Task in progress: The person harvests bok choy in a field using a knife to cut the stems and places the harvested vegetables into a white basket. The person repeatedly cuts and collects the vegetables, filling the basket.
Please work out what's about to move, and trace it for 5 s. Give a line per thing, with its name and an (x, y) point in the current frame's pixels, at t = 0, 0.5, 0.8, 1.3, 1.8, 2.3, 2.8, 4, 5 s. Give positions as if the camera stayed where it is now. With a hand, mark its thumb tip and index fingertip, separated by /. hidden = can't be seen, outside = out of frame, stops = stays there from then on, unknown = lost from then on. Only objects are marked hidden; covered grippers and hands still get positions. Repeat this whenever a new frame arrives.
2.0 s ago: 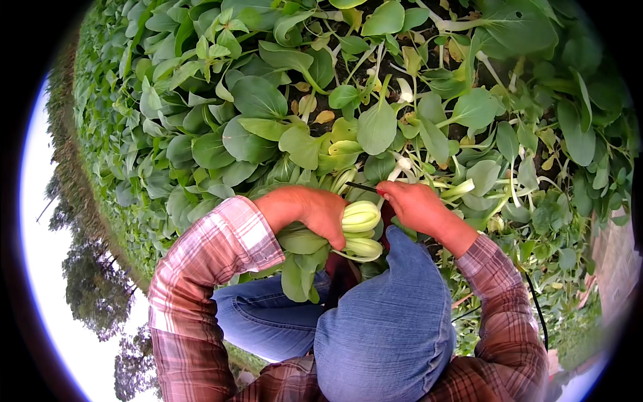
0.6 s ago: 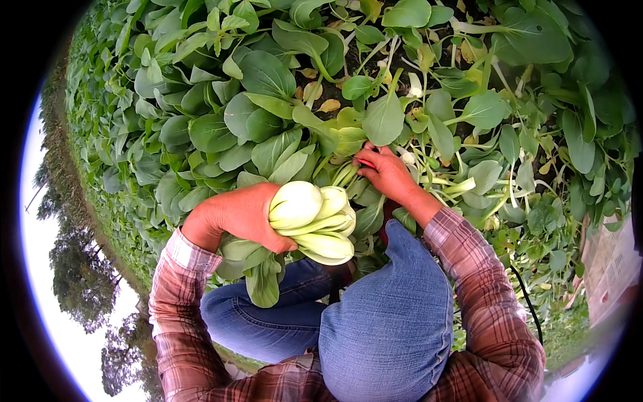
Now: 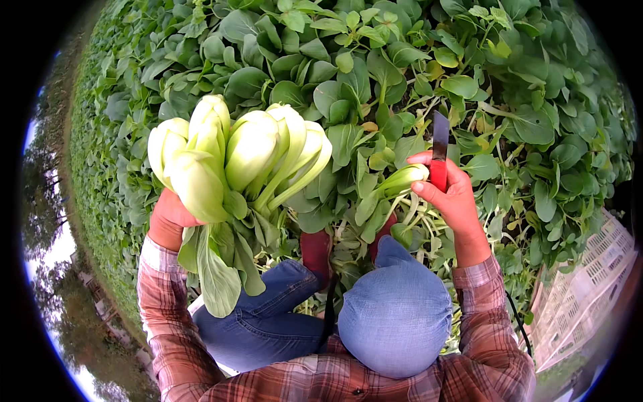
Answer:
red-handled knife: (439, 156) (127, 338) (151, 388) (144, 397) (158, 382) (172, 376) (170, 362) (330, 210) (397, 176)
bunch of bok choy: (231, 176) (160, 348) (184, 378) (204, 392) (201, 385) (202, 400) (246, 339) (232, 314) hidden
left hand: (211, 210)/(224, 151) (183, 370)/(132, 301) (215, 392)/(158, 356) outside/(162, 391) outside/(190, 389) outside/(183, 396) (251, 341)/(238, 334) (243, 310)/(244, 298) (380, 183)/(382, 181)
right hand: (413, 186)/(412, 162) (175, 363)/(159, 297) (185, 386)/(158, 371) (179, 387)/(158, 369) (179, 383)/(165, 367) (175, 377)/(179, 370) (173, 360)/(179, 354) (350, 236)/(349, 219) (396, 177)/(394, 174)

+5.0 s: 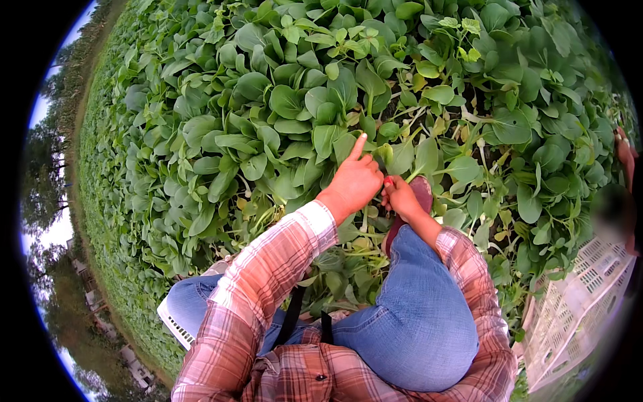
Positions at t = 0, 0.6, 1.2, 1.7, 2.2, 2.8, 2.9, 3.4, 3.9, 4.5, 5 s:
red-handled knife: (388, 183) (371, 160) (362, 166) (361, 169) (360, 163) (379, 163) (372, 167) (354, 145) (346, 147) (364, 144) (359, 155)
bunch of bok choy: hidden (336, 153) (334, 152) (336, 152) (338, 153) (353, 178) (353, 182) (322, 146) (314, 146) (319, 171) (338, 181)
left hand: (366, 181)/(369, 180) (327, 163)/(330, 150) (323, 162)/(326, 151) (325, 163)/(329, 154) (325, 163)/(329, 153) (340, 187)/(350, 167) (337, 183)/(348, 169) (305, 146)/(317, 133) (299, 153)/(311, 133) (302, 181)/(318, 155) (325, 200)/(345, 161)
right hand: (386, 183)/(385, 181) (375, 167)/(378, 166) (366, 172)/(368, 172) (361, 166)/(363, 167) (364, 169)/(362, 166) (373, 175)/(368, 170) (374, 174)/(368, 173) (354, 150)/(353, 153) (345, 153)/(346, 156) (363, 138)/(352, 143) (360, 164)/(355, 167)

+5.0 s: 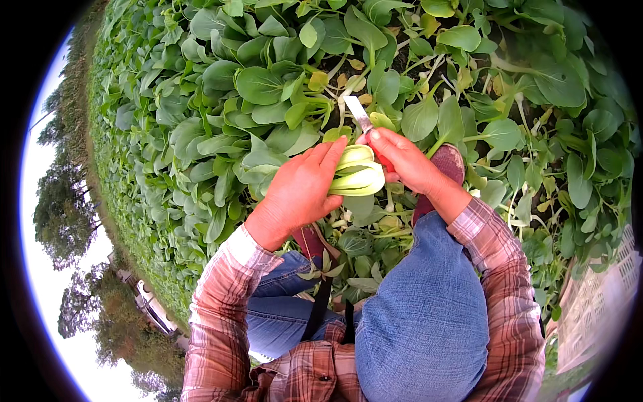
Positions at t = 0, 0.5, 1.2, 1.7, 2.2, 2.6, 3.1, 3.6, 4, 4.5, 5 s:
red-handled knife: (368, 129) (347, 109) (347, 116) (360, 88) (415, 91) (386, 88) (385, 144) (376, 172) (372, 174) (362, 163) (379, 147)
bunch of bok choy: (344, 171) (310, 142) (312, 153) (298, 160) (226, 144) (318, 153) (327, 211) (334, 213) (335, 213) (341, 231) (343, 243)
left hand: (332, 194)/(347, 144) (297, 159)/(305, 119) (297, 169)/(301, 131) (289, 182)/(292, 136) (239, 152)/(222, 116) (335, 173)/(320, 125) (318, 229)/(334, 182) (323, 232)/(333, 191) (330, 230)/(330, 195) (335, 251)/(336, 211) (339, 268)/(343, 217)
right hand: (370, 141)/(365, 144) (348, 115)/(353, 118) (354, 126)/(354, 121) (342, 94)/(340, 93) (387, 121)/(386, 105) (375, 105)/(366, 104) (381, 146)/(381, 146) (385, 177)/(384, 172) (385, 182)/(382, 175) (357, 186)/(363, 177) (373, 185)/(373, 168)

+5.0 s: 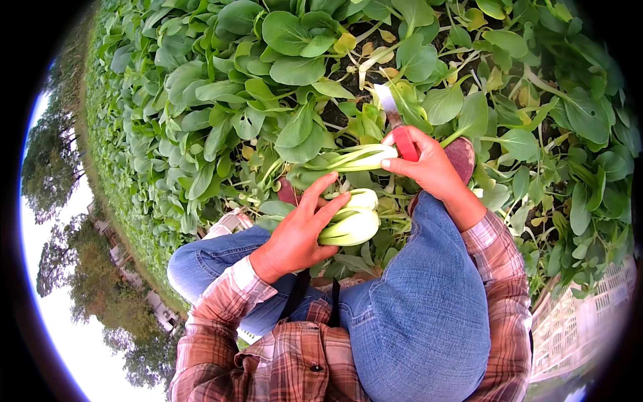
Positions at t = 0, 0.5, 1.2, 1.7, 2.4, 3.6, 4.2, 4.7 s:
red-handled knife: (397, 125) (376, 132) (359, 105) (352, 106) (340, 108) (356, 115) (366, 99) (371, 91)
bunch of bok choy: (342, 219) (342, 180) (295, 140) (302, 152) (303, 155) (290, 184) (349, 95) (314, 84)
left hand: (333, 245)/(347, 192) (346, 209)/(349, 144) (285, 160)/(290, 116) (297, 173)/(292, 129) (299, 178)/(289, 133) (299, 216)/(306, 148) (313, 112)/(337, 66) (289, 99)/(310, 46)
right hand: (384, 163)/(385, 145) (383, 152)/(378, 141) (363, 109)/(362, 105) (359, 113)/(349, 99) (341, 115)/(342, 117) (346, 161)/(338, 135) (359, 113)/(356, 98) (382, 96)/(378, 82)

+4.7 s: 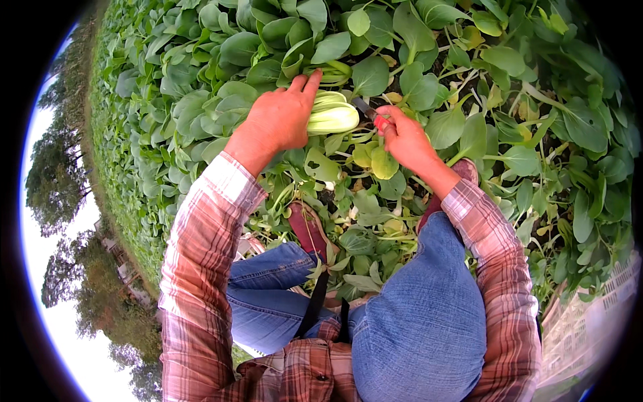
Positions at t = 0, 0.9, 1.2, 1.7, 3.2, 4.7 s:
red-handled knife: (375, 117) (371, 98) (359, 92) (381, 80) (335, 117) (347, 92)
bunch of bok choy: (320, 115) (315, 107) (308, 111) (303, 161) (299, 140) (288, 177)
left hand: (296, 130)/(314, 75) (295, 126)/(304, 77) (295, 133)/(297, 87) (309, 179)/(299, 110) (284, 163)/(290, 122) (285, 205)/(291, 141)
right hand: (386, 122)/(381, 108) (370, 99)/(365, 82) (363, 96)/(358, 83) (359, 101)/(358, 79) (342, 125)/(331, 107) (331, 118)/(335, 99)

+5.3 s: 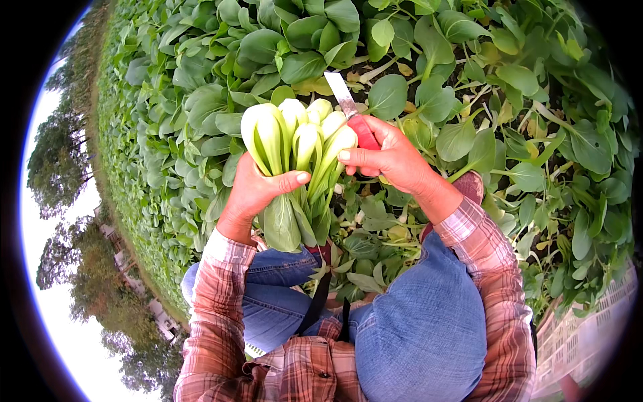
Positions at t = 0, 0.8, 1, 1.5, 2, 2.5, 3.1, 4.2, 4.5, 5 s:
red-handled knife: (352, 115) (363, 80) (372, 80) (367, 91) (359, 91) (400, 84) (170, 321) (217, 236) (278, 194) (307, 201)
bunch of bok choy: (294, 161) (339, 105) (329, 94) (314, 99) (314, 103) (309, 189) (200, 336) (207, 359) (267, 343) (279, 321)
left hand: (310, 180)/(296, 135) (301, 122)/(325, 84) (290, 115)/(306, 80) (282, 114)/(301, 77) (286, 120)/(302, 81) (302, 207)/(301, 155) (223, 371)/(173, 286) (222, 359)/(199, 357) (267, 344)/(263, 340) (291, 329)/(268, 315)
right hand: (345, 157)/(343, 136) (370, 95)/(364, 74) (375, 90)/(368, 75) (369, 90)/(367, 87) (367, 99)/(358, 80) (368, 115)/(371, 85) (236, 355)/(194, 301) (234, 249)/(241, 230) (292, 214)/(300, 193) (316, 218)/(325, 199)

